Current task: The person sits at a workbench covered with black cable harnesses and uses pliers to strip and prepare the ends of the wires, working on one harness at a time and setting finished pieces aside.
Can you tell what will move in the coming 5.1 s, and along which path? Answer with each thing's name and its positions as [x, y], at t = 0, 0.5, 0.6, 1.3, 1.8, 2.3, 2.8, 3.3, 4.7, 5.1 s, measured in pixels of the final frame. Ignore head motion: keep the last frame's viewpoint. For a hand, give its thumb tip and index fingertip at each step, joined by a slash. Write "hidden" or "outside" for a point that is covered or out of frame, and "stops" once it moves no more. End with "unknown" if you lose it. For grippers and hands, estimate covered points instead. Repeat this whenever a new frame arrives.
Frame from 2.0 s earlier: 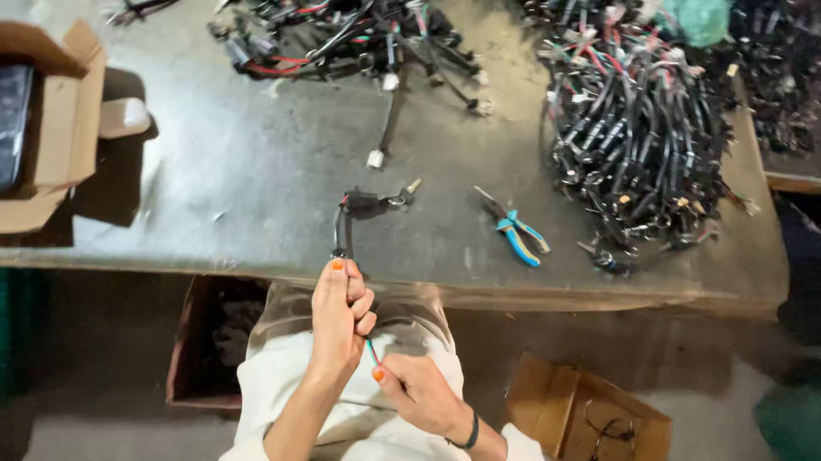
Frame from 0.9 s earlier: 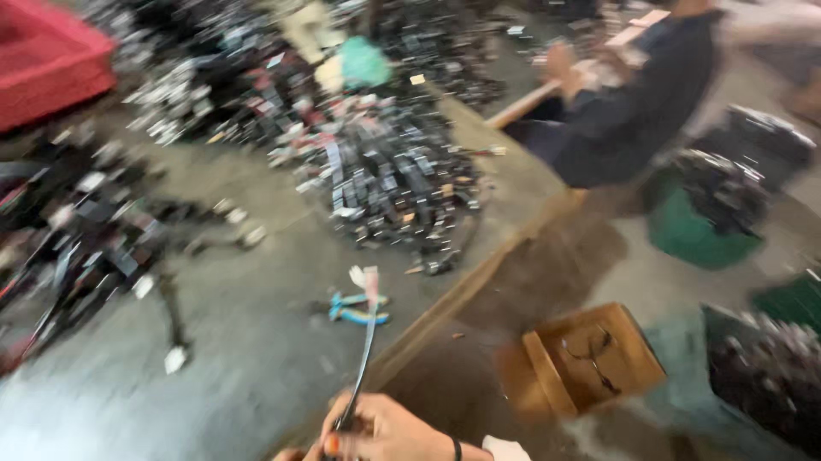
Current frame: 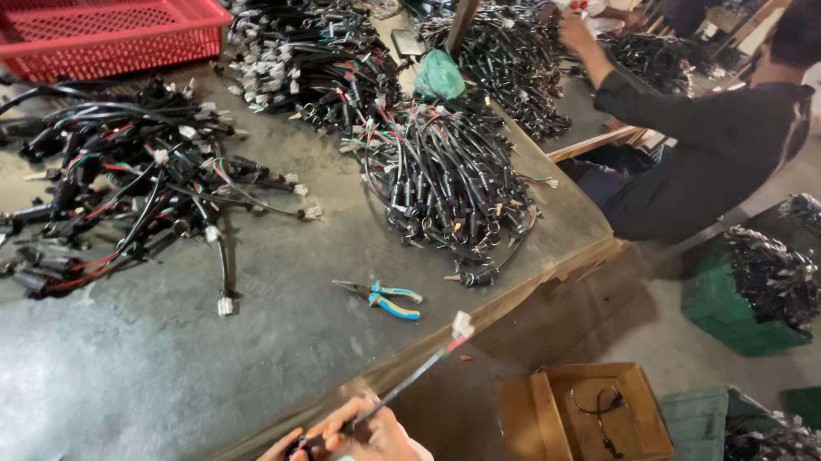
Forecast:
black cable harness with key switch: [382, 402] [371, 391] [369, 396] [375, 416] [396, 431] [386, 413] [419, 459] [416, 457] [356, 383] [387, 403]
left hand: [331, 435]/[324, 410] [332, 431]/[318, 411] [337, 438]/[323, 409] outside/[316, 428] outside/[303, 450] outside outside outside [329, 451]/[352, 414] outside/[332, 422]
right hand: [333, 440]/[337, 431] [327, 442]/[328, 435] [326, 444]/[327, 439] [328, 452]/[325, 448] [342, 452]/[338, 443] outside/[349, 457] outside outside [348, 450]/[349, 447] [360, 444]/[356, 437]

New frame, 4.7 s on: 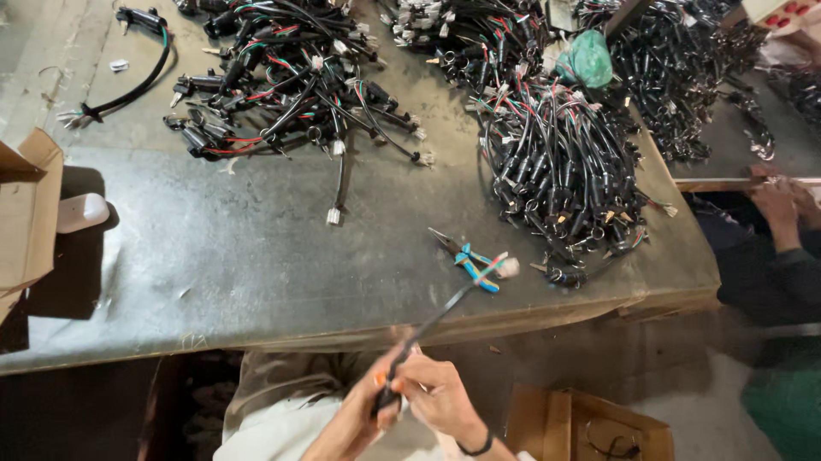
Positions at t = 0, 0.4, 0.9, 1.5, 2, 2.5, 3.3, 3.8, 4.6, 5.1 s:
black cable harness with key switch: [421, 332] [445, 360] [432, 328] [392, 324] [397, 350] [368, 325] [369, 326] [373, 326] [400, 359] [401, 359]
blue and yellow needle-nose pliers: [466, 259] [466, 259] [469, 253] [392, 407] [395, 391] [384, 402] [383, 406] [386, 406] [395, 408] [396, 406]
left hand: [384, 380]/[407, 357] [398, 403]/[391, 356] [386, 384]/[374, 350] [361, 374]/[355, 354] [357, 408]/[351, 388] [348, 399]/[330, 377] [348, 397]/[330, 376] [352, 401]/[339, 378] [365, 426]/[351, 399] [370, 428]/[351, 403]
right hand: [397, 386]/[398, 383] [410, 386]/[407, 378] [469, 268]/[484, 268] [400, 442]/[386, 412] [389, 393]/[385, 374] [393, 416]/[373, 387] [384, 417]/[377, 394] [384, 416]/[379, 393] [384, 409]/[376, 385] [391, 418]/[388, 401]

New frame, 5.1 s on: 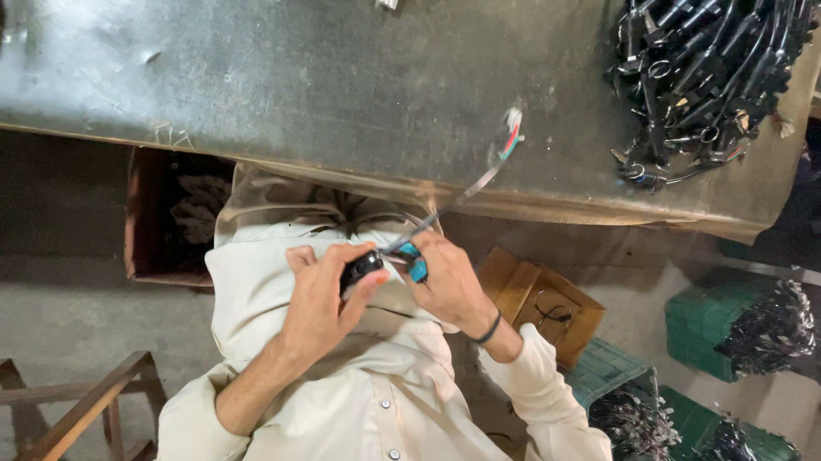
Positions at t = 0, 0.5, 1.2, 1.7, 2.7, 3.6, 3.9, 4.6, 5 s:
black cable harness with key switch: [435, 215] [418, 181] [423, 200] [447, 224] hidden hidden hidden hidden hidden
black cable harness with key switch: hidden hidden hidden hidden hidden [338, 40] [324, 88] [370, 138] [438, 176]
blue and yellow needle-nose pliers: [413, 260] [408, 264] [410, 271] [422, 265] [591, 56] stops
left hand: [383, 277]/[368, 248] [375, 257]/[359, 231] [378, 265]/[366, 239] [383, 283]/[376, 256] outside [350, 43]/[364, 55] [328, 133]/[347, 134] [377, 170]/[404, 154] [347, 132]/[375, 102]
right hand: [402, 268]/[404, 252] [400, 270]/[401, 246] [403, 277]/[395, 251] [405, 264]/[408, 251] [516, 127]/[570, 87] [519, 160]/[513, 156] [365, 230]/[367, 224] [435, 225]/[450, 237] [531, 242]/[535, 259]

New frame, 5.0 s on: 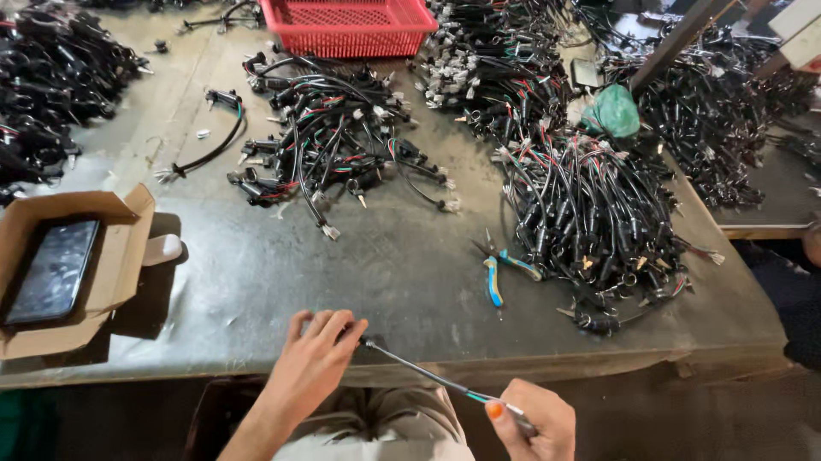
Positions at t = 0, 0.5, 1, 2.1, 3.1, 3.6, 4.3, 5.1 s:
black cable harness with key switch: [410, 365] [472, 394] [467, 389] [453, 427] [478, 432] [460, 412] [478, 449] outside
left hand: [344, 349]/[359, 325] [408, 418]/[405, 393] [406, 435]/[411, 438] [411, 442]/[407, 423] [404, 434]/[399, 421] [398, 447]/[397, 426] outside/[396, 451] outside
right hand: [497, 403]/[513, 421] [433, 418]/[438, 399] [424, 424]/[431, 417] [427, 449]/[421, 437] [425, 431]/[423, 423] [438, 438]/[434, 403] [429, 458]/[427, 445] outside

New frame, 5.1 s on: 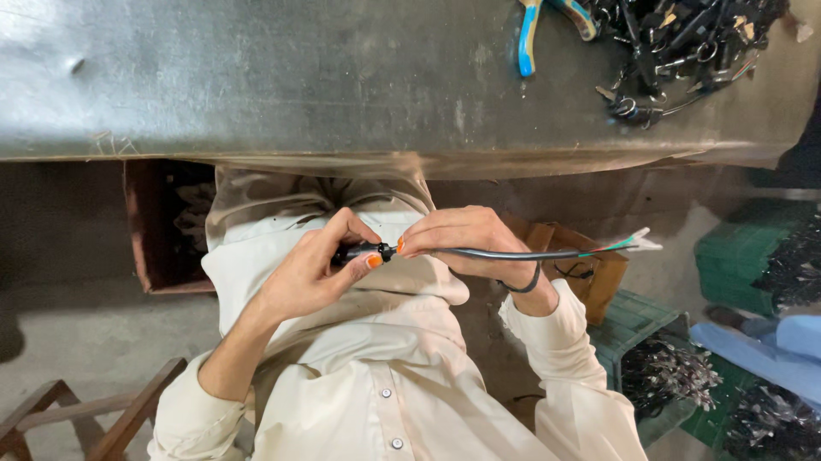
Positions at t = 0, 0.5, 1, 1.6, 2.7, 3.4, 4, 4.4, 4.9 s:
black cable harness with key switch: [475, 252] [467, 255] [456, 236] [423, 229] [465, 208] [483, 251] [474, 246] [474, 223] [486, 237]
left hand: [373, 259]/[369, 243] [368, 261]/[365, 243] [393, 264]/[391, 244] [389, 239]/[415, 220] [428, 256]/[449, 255] [445, 270]/[445, 249] [402, 289]/[383, 249] [394, 264]/[366, 230] [368, 269]/[359, 241]
right hand: [427, 257]/[412, 249] [406, 253]/[401, 248] [549, 211]/[522, 199] [485, 251]/[459, 260] [529, 179]/[491, 220] [629, 207]/[577, 223] [612, 201]/[581, 204] [444, 248]/[454, 230] [404, 265]/[399, 245]

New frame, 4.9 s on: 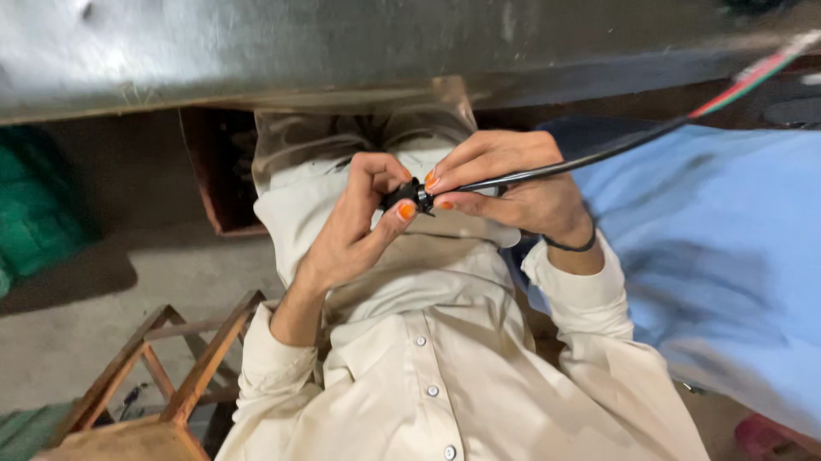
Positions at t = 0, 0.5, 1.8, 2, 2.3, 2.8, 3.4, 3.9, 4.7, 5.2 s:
black cable harness with key switch: [545, 172] [533, 238] [520, 106] [495, 57] [506, 75] outside [423, 28] [448, 96] [415, 103] [424, 105]
blue and yellow needle-nose pliers: outside outside outside outside outside outside [521, 114] [414, 161] [394, 182] [391, 183]
left hand: [409, 211]/[399, 181] [411, 217]/[398, 191] [438, 150]/[455, 127] [421, 138]/[426, 88] [409, 141]/[416, 82] [391, 119]/[387, 76] [379, 134]/[360, 101] [390, 163]/[378, 137] [386, 161]/[365, 136] [388, 162]/[366, 137]
right hand: [447, 207]/[441, 185] [430, 228]/[425, 208] [453, 140]/[447, 129] [440, 120]/[436, 104] [431, 117]/[424, 104] outside [511, 135]/[515, 114] [443, 183]/[437, 160] [421, 180]/[420, 153] [419, 187]/[418, 159]

